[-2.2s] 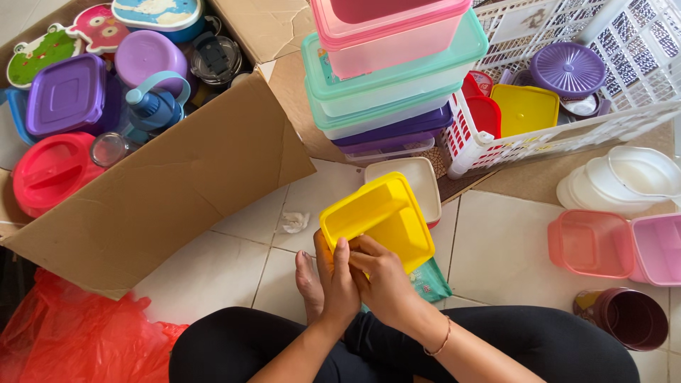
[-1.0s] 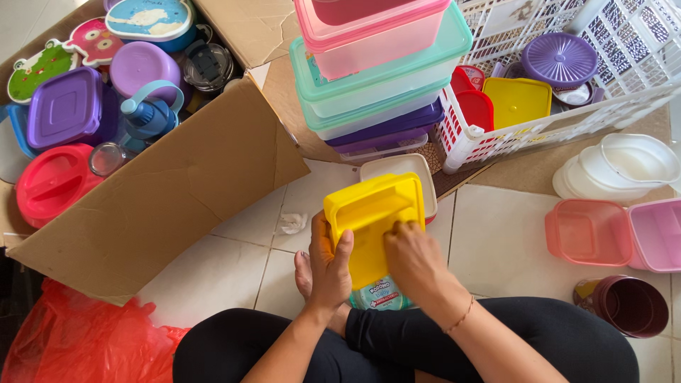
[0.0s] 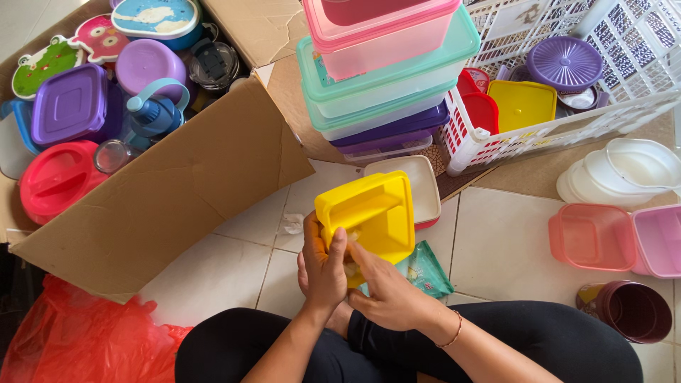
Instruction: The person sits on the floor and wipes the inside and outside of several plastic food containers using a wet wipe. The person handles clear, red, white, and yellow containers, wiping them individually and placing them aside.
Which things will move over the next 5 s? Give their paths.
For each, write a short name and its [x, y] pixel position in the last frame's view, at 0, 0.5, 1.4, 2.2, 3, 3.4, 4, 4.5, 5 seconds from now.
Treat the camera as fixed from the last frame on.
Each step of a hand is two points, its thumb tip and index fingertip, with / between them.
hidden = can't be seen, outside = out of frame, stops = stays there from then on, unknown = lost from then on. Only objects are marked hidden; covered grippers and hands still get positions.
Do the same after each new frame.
yellow divided plastic container: [367, 221] [354, 217] [366, 228] [381, 226] [402, 238] [394, 242] [405, 260] [386, 254] [383, 261]
white wet wipe: [351, 238] [414, 208] hidden [437, 187] hidden hidden [412, 235] [400, 233] [391, 231]
left hand: [339, 231]/[335, 212] [332, 210]/[322, 195] [348, 228]/[335, 209] [354, 233]/[335, 196] [360, 239]/[355, 206] [380, 249]/[364, 211] [371, 235]/[370, 211] [375, 234]/[363, 208] [380, 245]/[365, 213]
right hand: [349, 293]/[334, 237] [429, 226]/[417, 210] [378, 287]/[356, 259] [437, 204]/[440, 190] [381, 267]/[371, 232] [393, 247]/[395, 213] [424, 248]/[417, 231] [393, 247]/[381, 227] [402, 254]/[396, 247]

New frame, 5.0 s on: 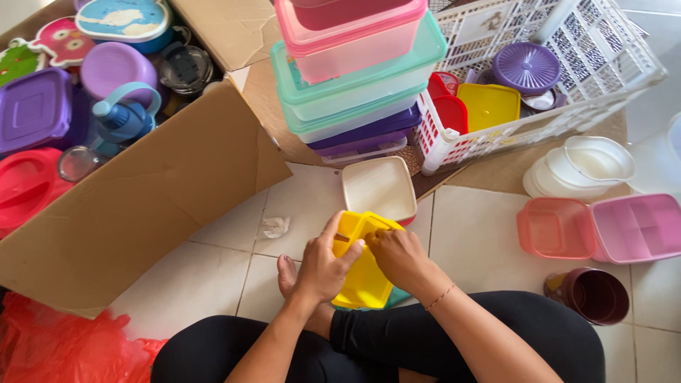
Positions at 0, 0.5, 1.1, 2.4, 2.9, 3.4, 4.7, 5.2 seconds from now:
yellow divided plastic container: [364, 259] [379, 251] [356, 223] [347, 225] [373, 251] [362, 240] [355, 218] [333, 222]
white wet wipe: [371, 229] [364, 228] [371, 227] hidden hidden [402, 184] [313, 253] [374, 202]
left hand: [361, 243]/[346, 212] [360, 234]/[343, 209] [324, 219]/[324, 198] [329, 220]/[317, 194] [339, 221]/[314, 210] [320, 222]/[316, 255] [295, 234]/[311, 236] [266, 230]/[310, 213]
right hand: [383, 252]/[376, 246] [352, 249]/[354, 232] [381, 233]/[384, 229] [366, 248]/[361, 241] [358, 300]/[340, 274] [399, 198]/[403, 197] [326, 264]/[330, 232] [361, 226]/[371, 206]

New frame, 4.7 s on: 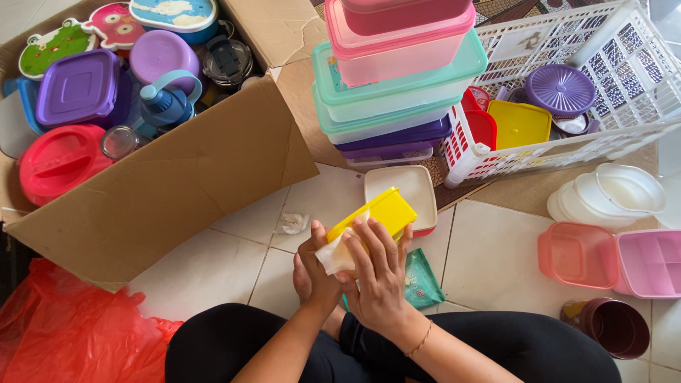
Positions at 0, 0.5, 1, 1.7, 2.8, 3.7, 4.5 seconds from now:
yellow divided plastic container: [375, 221] [354, 223] [344, 208] [358, 233] [358, 245] [354, 238] [376, 227]
white wet wipe: [338, 251] [396, 207] [329, 259] [320, 266] [400, 225] [393, 208] hidden
left hand: [316, 232]/[329, 236] [287, 225]/[330, 213] [285, 209]/[329, 193] [300, 221]/[344, 220] [310, 226]/[341, 216] [299, 219]/[328, 205] [389, 268]/[380, 262]
right hand: [350, 263]/[356, 232] [382, 229]/[391, 211] [345, 273]/[346, 251] [322, 289]/[329, 242] [400, 229]/[405, 203] [400, 214]/[380, 193] [382, 257]/[373, 258]

